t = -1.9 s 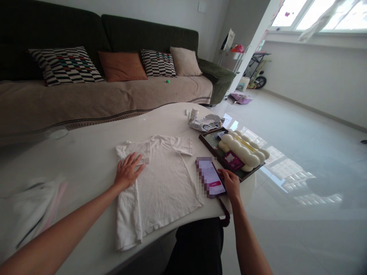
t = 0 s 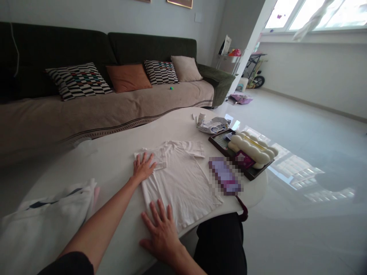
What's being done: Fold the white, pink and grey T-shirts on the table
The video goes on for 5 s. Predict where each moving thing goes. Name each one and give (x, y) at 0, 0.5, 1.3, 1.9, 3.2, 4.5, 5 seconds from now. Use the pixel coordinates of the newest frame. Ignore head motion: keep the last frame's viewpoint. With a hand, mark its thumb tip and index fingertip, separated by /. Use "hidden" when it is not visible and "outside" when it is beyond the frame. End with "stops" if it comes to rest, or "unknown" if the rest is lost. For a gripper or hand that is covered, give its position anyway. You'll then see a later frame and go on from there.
white T-shirt with colourful print: (178, 186) (176, 189) (175, 186) (167, 192) (167, 193) (166, 191) (162, 191)
left hand: (156, 163)/(152, 155) (168, 163)/(165, 155) (187, 146)/(188, 146) (165, 149)/(166, 141) (174, 156)/(172, 148) (167, 165)/(162, 154) (164, 252)/(169, 224)
right hand: (142, 244)/(143, 213) (189, 202)/(190, 187) (214, 195)/(213, 195) (196, 219)/(182, 202) (179, 200)/(176, 187) (179, 202)/(176, 187) (178, 207)/(176, 189)

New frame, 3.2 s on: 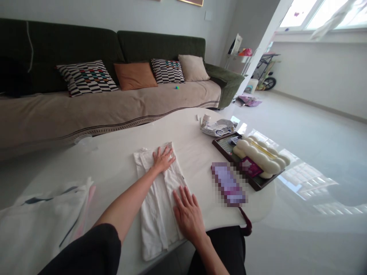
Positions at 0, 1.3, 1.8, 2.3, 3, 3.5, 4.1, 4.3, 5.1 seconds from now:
white T-shirt with colourful print: (164, 197) (162, 195) (159, 195) (159, 217) (157, 188) (155, 188) (157, 188) stops
left hand: (174, 158)/(173, 150) (166, 167)/(162, 155) (156, 263)/(162, 233) outside (135, 178)/(136, 176) (154, 184)/(151, 169) (155, 184)/(153, 171) (155, 181)/(154, 170) (154, 178)/(153, 166)
right hand: (176, 207)/(174, 192) (176, 208)/(174, 192) (174, 214)/(174, 195) (201, 264)/(181, 250) (170, 166)/(168, 164) (156, 179)/(156, 167) (155, 180)/(158, 167) (155, 180)/(158, 167) (156, 179)/(166, 163)

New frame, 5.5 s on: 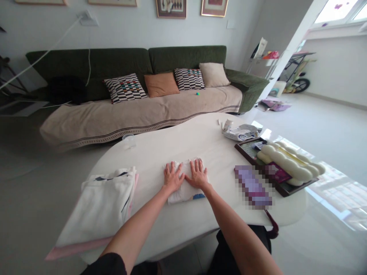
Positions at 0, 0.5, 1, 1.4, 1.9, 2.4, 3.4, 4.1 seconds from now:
white T-shirt with colourful print: (186, 183) (187, 207) (181, 176) (186, 195) (181, 182) (180, 184) (212, 144) (212, 148)
left hand: (184, 176)/(182, 165) (168, 190)/(166, 181) (163, 174)/(163, 168) (168, 226)/(179, 219) (149, 224)/(153, 216) (158, 211)/(163, 203) (162, 197)/(164, 188) (161, 202)/(163, 192)

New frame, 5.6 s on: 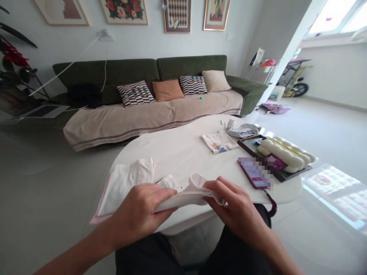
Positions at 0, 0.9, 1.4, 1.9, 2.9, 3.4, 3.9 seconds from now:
white number 7 jersey with navy trim: (183, 192) (187, 190) (181, 129) (186, 156) (188, 175) (191, 176) (191, 177)
left hand: (172, 207)/(175, 198) (139, 172)/(129, 172) (98, 99)/(105, 97) (102, 111)/(101, 105) (164, 208)/(169, 205) (186, 170)/(183, 161) unknown
right hand: (208, 200)/(200, 194) (249, 165)/(248, 164) (266, 102)/(272, 88) (271, 99)/(269, 97) (238, 199)/(232, 197) (218, 152)/(219, 153) (208, 146)/(209, 145)

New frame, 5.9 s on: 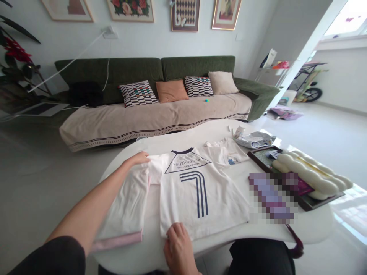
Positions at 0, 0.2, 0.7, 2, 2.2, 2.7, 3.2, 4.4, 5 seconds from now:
white number 7 jersey with navy trim: (195, 193) (195, 193) (199, 191) (202, 196) (202, 198) (201, 197) (193, 199) (193, 194) (191, 202)
right hand: (170, 242)/(166, 241) (178, 237)/(171, 234) (188, 227)/(191, 230) (186, 235)/(185, 210) (230, 206)/(232, 195) (240, 212)/(237, 210) (224, 237)/(208, 218) (207, 218)/(205, 201) (227, 249)/(215, 227)

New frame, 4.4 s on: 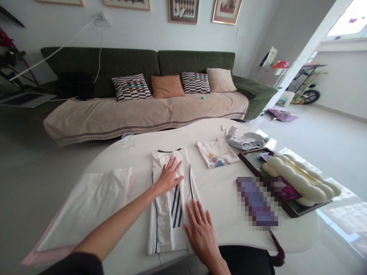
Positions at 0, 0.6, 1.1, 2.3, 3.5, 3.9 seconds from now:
white number 7 jersey with navy trim: (174, 199) (171, 207) (168, 221) (171, 175) (180, 212) (178, 212)
left hand: (183, 179)/(182, 164) (148, 266)/(169, 242) (132, 250)/(147, 242) (148, 169)/(149, 162) (188, 264)/(188, 237) (167, 223)/(172, 208)
right hand: (187, 225)/(187, 206) (204, 260)/(193, 235) (199, 226)/(195, 224) (193, 168)/(195, 164) (178, 197)/(175, 191) (183, 216)/(185, 199)

